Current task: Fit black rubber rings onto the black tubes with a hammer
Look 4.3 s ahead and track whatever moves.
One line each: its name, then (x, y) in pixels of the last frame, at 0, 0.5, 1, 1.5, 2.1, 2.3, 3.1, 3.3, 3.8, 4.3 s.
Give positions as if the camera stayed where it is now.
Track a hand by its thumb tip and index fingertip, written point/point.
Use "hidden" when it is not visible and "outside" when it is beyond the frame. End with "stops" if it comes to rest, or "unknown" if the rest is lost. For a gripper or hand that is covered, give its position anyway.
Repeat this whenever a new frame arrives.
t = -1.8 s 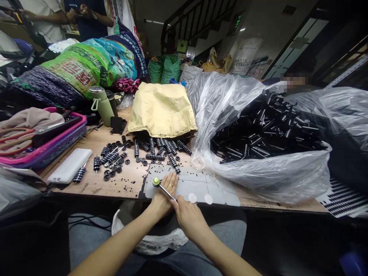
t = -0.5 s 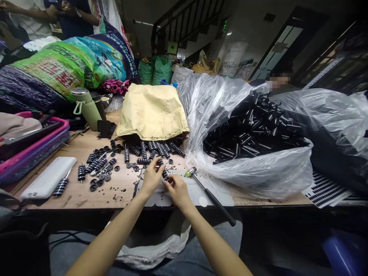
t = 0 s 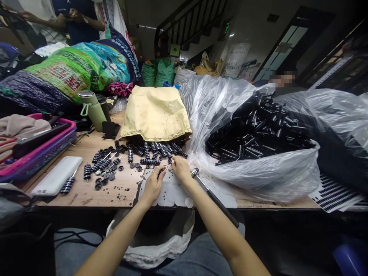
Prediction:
black ribbed roller: (159, 175) (155, 177) (154, 177) (161, 180) (167, 181) (165, 184) (173, 190) (158, 180) (161, 190) (165, 189)
black plastic tube: hidden hidden hidden hidden hidden hidden (186, 187) (167, 179) (165, 188) (168, 187)
left hand: (164, 173)/(165, 167) (161, 174)/(161, 168) (160, 175)/(160, 169) (166, 180)/(166, 171) (171, 181)/(170, 168) (169, 185)/(167, 172) (174, 188)/(175, 184) (170, 183)/(167, 185) (163, 173)/(166, 173) (169, 183)/(170, 175)
right hand: (174, 162)/(171, 159) (170, 165)/(168, 164) (167, 164)/(167, 163) (168, 172)/(167, 175) (171, 179)/(166, 175) (169, 184)/(166, 176) (182, 177)/(181, 179) (170, 186)/(169, 163) (160, 215)/(165, 169) (163, 201)/(168, 173)

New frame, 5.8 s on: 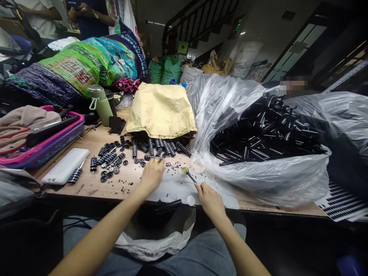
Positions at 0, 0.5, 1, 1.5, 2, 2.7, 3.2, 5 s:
hammer with yellow-green tip and black grip: (200, 188) (206, 196) (206, 196) (206, 196) (206, 196) (206, 196) (206, 196) hidden
black ribbed roller: (154, 157) (167, 158) (173, 167) (156, 171) (160, 176) (159, 187) (156, 185) hidden
black plastic tube: hidden hidden (197, 161) (179, 176) (169, 185) (177, 188) (172, 185) (172, 186)
left hand: (165, 169)/(167, 165) (169, 162)/(172, 157) (181, 168)/(178, 165) (165, 172)/(162, 172) (172, 178)/(168, 179) (164, 172)/(166, 170) (159, 172)/(162, 172) (168, 186)/(174, 181)
right hand: (196, 187)/(199, 193) (214, 149)/(216, 150) (198, 166)/(197, 168) (180, 178)/(180, 176) (165, 198)/(169, 175) (170, 210)/(175, 172) (167, 204)/(172, 171) unknown

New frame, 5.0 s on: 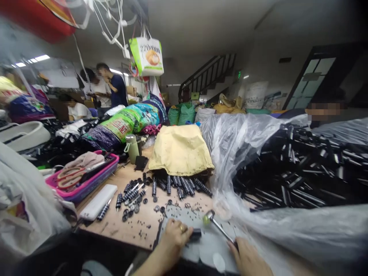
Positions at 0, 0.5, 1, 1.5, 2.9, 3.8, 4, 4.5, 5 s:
hammer with yellow-green tip and black grip: hidden (224, 261) (190, 258) (220, 239) hidden (226, 250) (226, 243) (211, 232) (205, 233)
black plastic tube: hidden hidden hidden hidden (194, 231) (190, 227) (188, 231) (178, 228) (191, 242)
left hand: (186, 234)/(193, 227) (184, 235)/(192, 227) (193, 247)/(197, 227) (170, 179)/(167, 176) (187, 207)/(192, 207) (185, 238)/(191, 227) (182, 236)/(190, 228) (195, 249)/(192, 224) (191, 236)/(193, 230)

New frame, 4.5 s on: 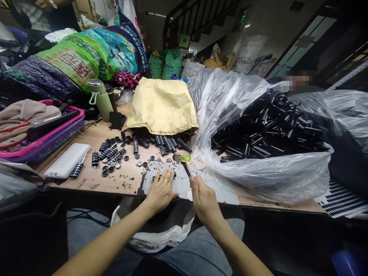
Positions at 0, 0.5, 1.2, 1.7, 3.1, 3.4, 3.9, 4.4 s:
hammer with yellow-green tip and black grip: (193, 181) (186, 181) (199, 187) (199, 187) (199, 187) (200, 184) (193, 187) (187, 184)
black plastic tube: (161, 179) (172, 187) hidden hidden hidden hidden hidden hidden
black ribbed roller: (136, 146) (136, 146) (151, 167) (178, 174) (169, 179) hidden hidden hidden
black plastic tube: hidden hidden hidden (198, 173) (172, 176) (169, 177) (160, 181) (170, 196)
left hand: (175, 191)/(174, 174) (173, 183)/(174, 179) (158, 169)/(154, 170) (186, 179)/(183, 178) (167, 183)/(171, 172) (162, 183)/(172, 176) (173, 190)/(174, 176) (171, 179)/(171, 176)
right hand: (191, 182)/(189, 189) (184, 176)/(187, 183) (217, 144)/(219, 143) (203, 166)/(207, 171) (171, 189)/(175, 169) (198, 182)/(201, 185) (191, 190)/(189, 198) (187, 184)/(189, 192)

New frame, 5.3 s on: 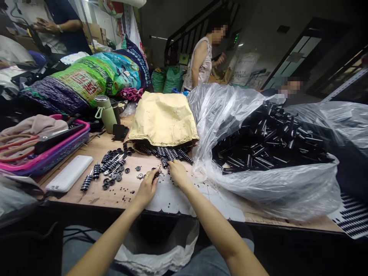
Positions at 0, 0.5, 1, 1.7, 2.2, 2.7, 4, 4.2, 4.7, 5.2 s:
black ribbed roller: (156, 175) hidden hidden hidden (123, 179) stops
black ribbed roller: hidden hidden hidden hidden (160, 178) (165, 177) (165, 201) (165, 201) hidden hidden
black plastic tube: hidden hidden hidden hidden hidden (198, 164) (169, 198) (169, 198) (174, 189) (172, 191)
left hand: (156, 177)/(158, 168) (132, 173)/(135, 166) (127, 171)/(129, 164) (130, 174)/(132, 165) (161, 179)/(164, 169) (177, 177)/(174, 174) (171, 182)/(174, 185) (173, 182)/(175, 188) (171, 195)/(176, 187) (174, 200)/(177, 188)
right hand: (171, 166)/(169, 166) (167, 166)/(168, 166) (164, 164)/(166, 162) (156, 158)/(158, 157) (186, 164)/(186, 165) (200, 175)/(198, 177) (165, 220)/(172, 178) (164, 218)/(172, 179) (185, 197)/(189, 184) (199, 203)/(199, 212)

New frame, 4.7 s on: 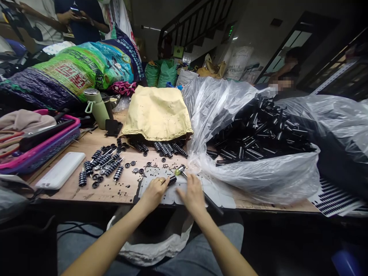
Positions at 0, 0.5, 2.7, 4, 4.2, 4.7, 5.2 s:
black ribbed roller: hidden hidden (161, 172) (161, 173) (161, 174) (165, 187) (164, 192)
black plastic tube: hidden hidden (169, 180) (180, 198) (180, 199) (170, 190) (168, 191)
left hand: (166, 188)/(171, 179) (170, 192)/(173, 180) (174, 176)/(168, 177) unknown
right hand: (181, 189)/(184, 176) (193, 193)/(193, 201) (283, 113)/(318, 102) (174, 217)/(182, 180) (175, 218)/(182, 180) (165, 214)/(173, 169) (164, 213)/(171, 170)

